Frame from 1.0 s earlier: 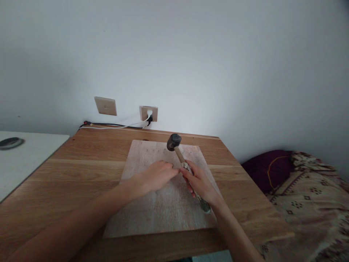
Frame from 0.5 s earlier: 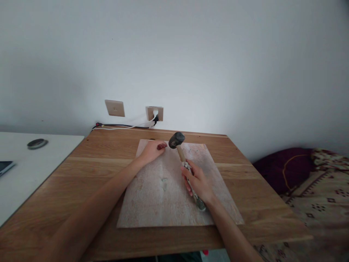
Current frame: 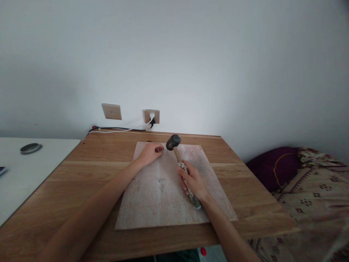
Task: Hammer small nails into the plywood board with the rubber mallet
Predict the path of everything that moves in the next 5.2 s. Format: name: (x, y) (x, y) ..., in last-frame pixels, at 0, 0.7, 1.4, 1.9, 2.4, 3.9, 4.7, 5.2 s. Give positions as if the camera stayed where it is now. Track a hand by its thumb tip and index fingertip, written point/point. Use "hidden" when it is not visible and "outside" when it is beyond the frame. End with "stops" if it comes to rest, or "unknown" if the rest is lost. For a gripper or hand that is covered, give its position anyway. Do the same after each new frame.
rubber mallet with white handle: (182, 166) (181, 164) (177, 167) (176, 167) (178, 167) (172, 166) stops
left hand: (160, 152)/(164, 151) (162, 151)/(165, 149) (158, 153)/(160, 149) (160, 182)/(160, 180) (154, 152)/(156, 154) (157, 151)/(159, 142) (165, 185)/(169, 191) (163, 184)/(163, 193)
right hand: (176, 167)/(180, 172) (175, 166)/(178, 170) (172, 169)/(172, 170) (172, 170)/(170, 168) (172, 170)/(172, 169) (167, 169)/(166, 165) (168, 174)/(164, 165) (166, 169)/(165, 167)

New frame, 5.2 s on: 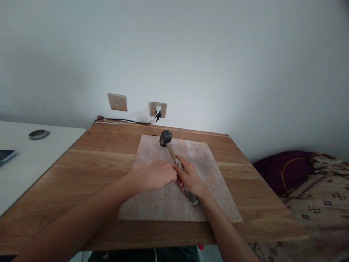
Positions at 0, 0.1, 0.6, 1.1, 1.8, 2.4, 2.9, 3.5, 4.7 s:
rubber mallet with white handle: (177, 162) (177, 161) (176, 162) (176, 162) (177, 162) (175, 160) (173, 161) (207, 188) (182, 173)
square plywood board: (176, 172) (176, 172) (176, 172) (176, 172) (176, 172) (176, 172) (176, 172) (176, 172) (215, 178)
left hand: (167, 179)/(166, 187) (164, 180)/(165, 187) (157, 138)/(158, 137) (156, 144)/(155, 144) (157, 144)/(156, 144) (155, 145)/(158, 139) (154, 145)/(157, 136) (158, 145)/(158, 139) (180, 148)/(180, 146)
right hand: (171, 164)/(169, 162) (171, 163)/(169, 161) (171, 164)/(168, 161) (169, 165)/(169, 165) (170, 165)/(169, 163) (167, 163)/(166, 160) (164, 164)/(163, 161) (201, 179)/(199, 171) (258, 205)/(253, 191)

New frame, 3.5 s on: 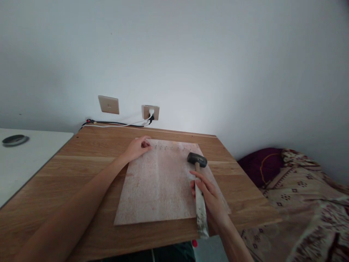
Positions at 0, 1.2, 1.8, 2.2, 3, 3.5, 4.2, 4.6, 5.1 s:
rubber mallet with white handle: (199, 187) (174, 174) stops
square plywood board: (167, 175) (207, 176) (210, 175) (169, 171) (158, 171) stops
left hand: (152, 147)/(152, 141) (173, 149)/(173, 148) (184, 153)/(181, 153) (145, 143)/(142, 144) (140, 142)/(143, 142) (146, 143)/(147, 145) (151, 138)/(151, 141) (150, 143)/(151, 145) (152, 143)/(151, 145)
right hand: (195, 178)/(192, 171) (243, 197)/(239, 186) (255, 197)/(253, 192) (217, 204)/(215, 191) (180, 144)/(178, 145) (174, 144)/(170, 145) (163, 143)/(159, 144) (157, 143)/(153, 145) (156, 143)/(152, 145)

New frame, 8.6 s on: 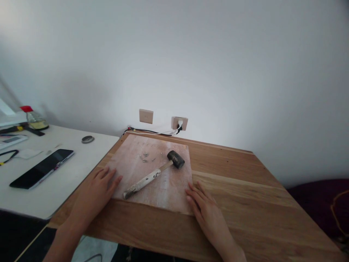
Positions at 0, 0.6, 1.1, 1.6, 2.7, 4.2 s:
rubber mallet with white handle: (156, 172) (156, 172) (228, 193) (243, 188) (231, 172) (230, 171)
square plywood board: (153, 169) (186, 177) stops
left hand: (110, 184)/(120, 179) (164, 174)/(166, 173) (180, 156)/(182, 157) (199, 152)/(201, 152) (200, 156)/(202, 152) (197, 154)/(200, 154)
right hand: (190, 198)/(184, 192) (207, 193)/(202, 183) (215, 191)/(215, 192) (235, 198)/(232, 178) (223, 178)/(219, 167) (221, 178)/(218, 168)

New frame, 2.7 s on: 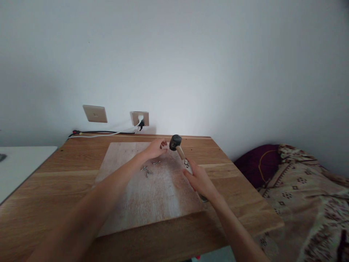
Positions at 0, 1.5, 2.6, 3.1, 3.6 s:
rubber mallet with white handle: (187, 164) (185, 164) (178, 163) (177, 164) (172, 162)
left hand: (165, 151)/(167, 147) (163, 150)/(165, 149) (151, 151)/(154, 154) (156, 150)/(159, 151) (155, 151)/(158, 144)
right hand: (185, 169)/(181, 160) (183, 170)/(181, 160) (178, 170)/(175, 161) (177, 170)/(174, 160) (172, 170)/(168, 159)

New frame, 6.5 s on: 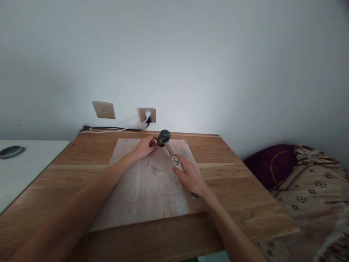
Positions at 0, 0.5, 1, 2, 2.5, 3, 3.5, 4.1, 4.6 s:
rubber mallet with white handle: (176, 159) (173, 160) (174, 160) (174, 159) (168, 160) (169, 159) (171, 159) (171, 158) hidden
left hand: (156, 147)/(159, 142) (157, 148)/(158, 142) (148, 166)/(150, 165) (151, 146)/(151, 146) (149, 148)/(152, 142) (149, 159)/(151, 159) (148, 161)/(156, 160) (146, 158)/(150, 158) (144, 147)/(147, 146)
right hand: (175, 168)/(171, 156) (172, 167)/(170, 155) (173, 167)/(170, 156) (173, 168)/(170, 156) (167, 167)/(164, 156) (168, 167)/(164, 155) stops

